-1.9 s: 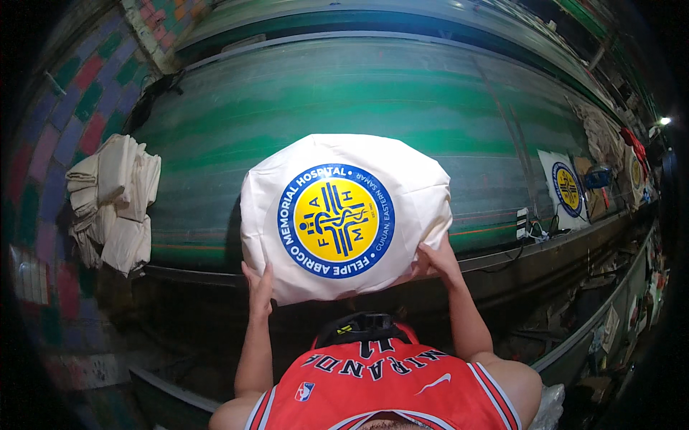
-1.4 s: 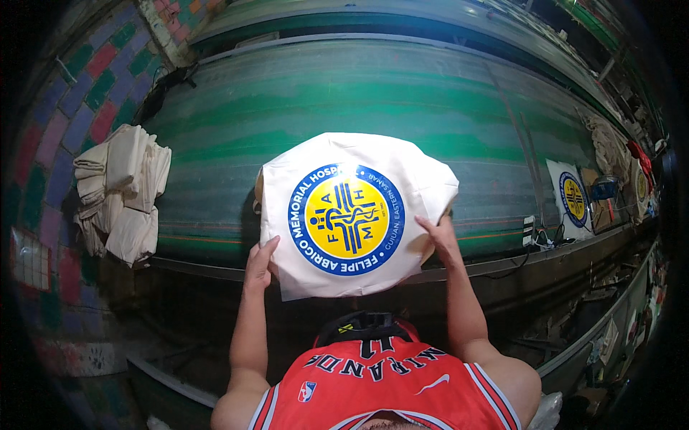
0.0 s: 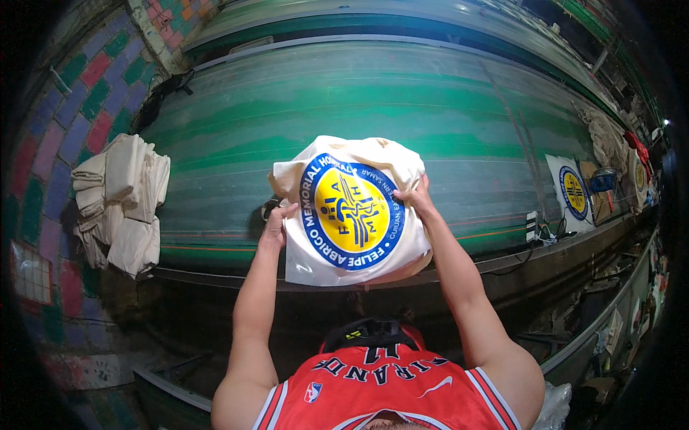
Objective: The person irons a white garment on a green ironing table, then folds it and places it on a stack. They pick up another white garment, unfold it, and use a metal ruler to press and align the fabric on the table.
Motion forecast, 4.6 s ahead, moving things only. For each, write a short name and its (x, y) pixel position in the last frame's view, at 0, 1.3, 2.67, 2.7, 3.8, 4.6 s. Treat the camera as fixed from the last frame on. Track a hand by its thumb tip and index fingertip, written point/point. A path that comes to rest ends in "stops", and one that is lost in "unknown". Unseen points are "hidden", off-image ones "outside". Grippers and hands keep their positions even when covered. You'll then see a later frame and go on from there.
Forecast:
cream cloth bag with blue and yellow hospital logo: (348, 212) (344, 359) (560, 300) (563, 296) (600, 183) (601, 99)
left hand: (297, 206)/(304, 199) (253, 340)/(272, 329) (558, 288)/(550, 258) (563, 284)/(554, 253) (598, 167)/(587, 145) (593, 82)/(580, 66)
right hand: (394, 190)/(414, 171) (419, 355)/(410, 341) (569, 300)/(588, 272) (571, 297)/(590, 268) (603, 188)/(608, 162) (609, 104)/(610, 86)

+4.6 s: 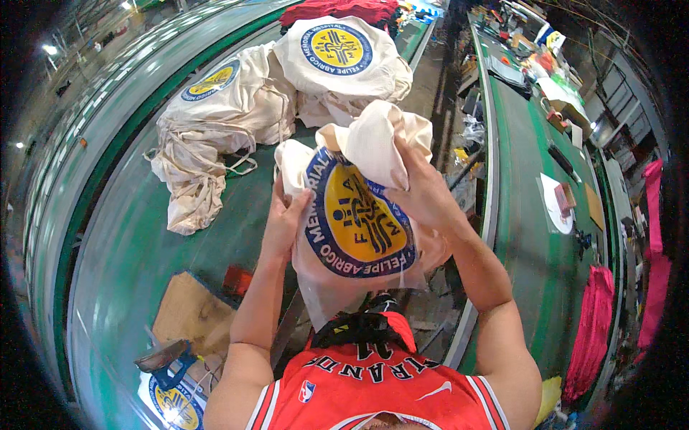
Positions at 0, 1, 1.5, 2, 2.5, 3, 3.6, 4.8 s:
cream cloth bag with blue and yellow hospital logo: (356, 204) (360, 64) (332, 47) (338, 39) (333, 40) (330, 43) (343, 21) (350, 28)
left hand: (308, 193)/(289, 170) (301, 39)/(285, 36) (239, 77)/(236, 81) (325, 32)/(315, 22) (316, 55)/(293, 47) (313, 74)/(293, 68) (313, 69)/(297, 63) (325, 93)/(301, 89)
right hand: (392, 195)/(399, 140) (386, 35)/outside (370, 37)/(377, 28) (343, 34)/(339, 21) (338, 46)/(329, 36) (332, 69)/(324, 63) (354, 73)/(339, 60) (364, 99)/(351, 89)

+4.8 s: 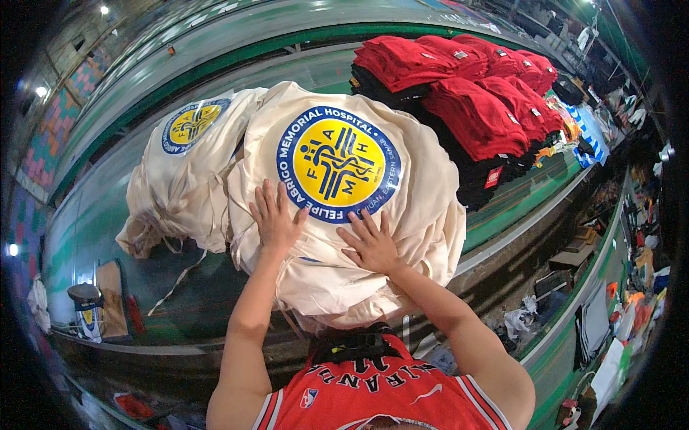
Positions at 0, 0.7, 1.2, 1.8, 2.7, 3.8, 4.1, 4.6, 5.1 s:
cream cloth bag with blue and yellow hospital logo: (339, 172) (342, 177) (328, 197) (327, 198) (292, 269) (292, 269) hidden hidden hidden
left hand: (305, 209)/(280, 184) (315, 253)/(279, 233) (320, 294)/(305, 272) (316, 281)/(318, 268) (230, 371)/(214, 365) (201, 400)/(188, 398) (165, 396)/(152, 396) (140, 393)/(130, 393) (119, 389)/(111, 386)
right hand: (346, 251)/(340, 229) (368, 241)/(384, 209) (361, 301)/(354, 287) (353, 280)/(346, 272) (303, 330)/(288, 320) (191, 361)/(175, 362) (153, 368)/(139, 368) (128, 368)/(116, 367) (111, 364)/(100, 362)

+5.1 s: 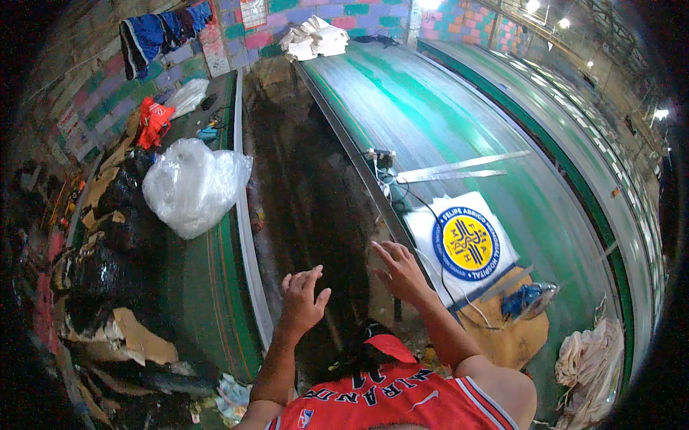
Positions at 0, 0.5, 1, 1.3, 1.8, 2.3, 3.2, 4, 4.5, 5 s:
plain cream drawstring cloth bag: hidden hidden (327, 33) (327, 33) (327, 33) (327, 33) (327, 30) (332, 40) (337, 52) (342, 69)
left hand: (328, 291)/(321, 266) (304, 190)/(301, 170) (310, 116)/(311, 106) (303, 99)/(305, 91) (290, 85)/(292, 80) (295, 72)/(298, 69) (325, 43)/(327, 37) (327, 39)/(329, 43) (329, 57)/(342, 54) (346, 58)/(353, 59)
right hand: (378, 272)/(374, 243) (345, 182)/(341, 157) (340, 127)/(340, 108) (334, 103)/(337, 87) (321, 86)/(322, 74) (319, 72)/(320, 63) (328, 56)/(334, 48) (317, 56)/(332, 52) (333, 64)/(339, 64) (372, 80)/(375, 82)

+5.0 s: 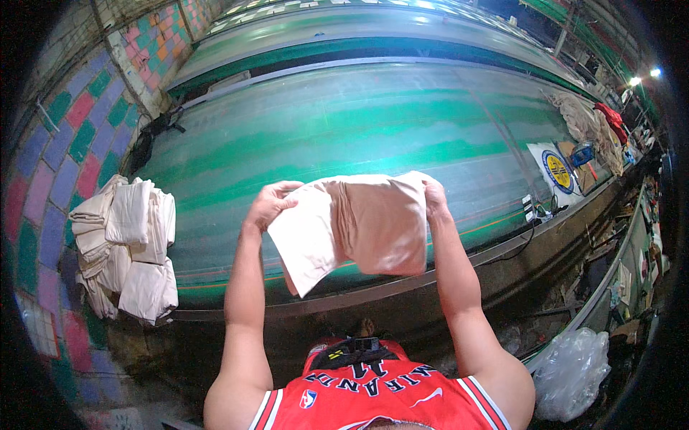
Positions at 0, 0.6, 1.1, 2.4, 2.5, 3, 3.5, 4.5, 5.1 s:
plain cream drawstring cloth bag: (350, 227) (350, 237) (336, 206) (393, 240) (392, 240) (390, 209) (388, 209) (376, 158) (377, 180)
left hand: (298, 204)/(300, 191) (310, 248)/(282, 229) (251, 196)/(245, 182) (325, 281)/(301, 280) (325, 288)/(308, 288) (304, 185)/(292, 176) (355, 235)/(346, 205) (319, 241)/(319, 238) (378, 232)/(389, 226)
right hand: (414, 183)/(407, 179) (367, 236)/(368, 222) (440, 186)/(441, 175) (466, 227)/(464, 229) (465, 231)/(460, 232) (443, 169)/(443, 160) (442, 225)/(436, 217) (442, 243)/(439, 239) (417, 226)/(414, 217)

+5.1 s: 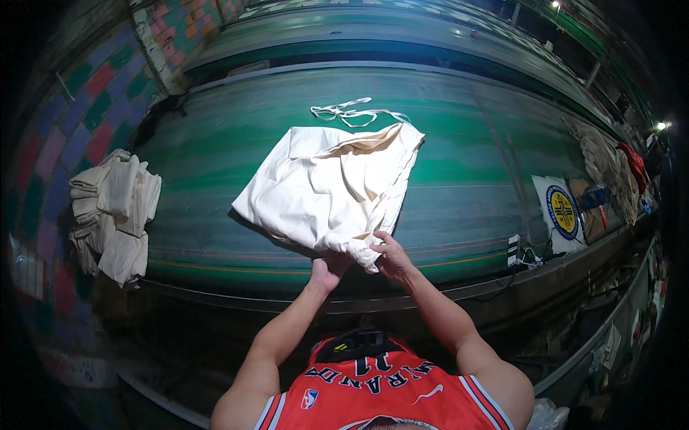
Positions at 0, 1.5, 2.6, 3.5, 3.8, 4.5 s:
plain cream drawstring cloth bag: (334, 191) (358, 195) (358, 209) (377, 207) (341, 194) (339, 199)
left hand: (330, 245)/(344, 242) (267, 223)/(266, 220) (303, 231)/(291, 221) (325, 236)/(313, 220) (215, 226)/(208, 213) (244, 192)/(258, 188)
right hand: (369, 248)/(371, 237) (457, 230)/(466, 221) (303, 246)/(302, 237) (348, 225)/(348, 226) (448, 152)/(444, 151) (450, 147)/(443, 137)

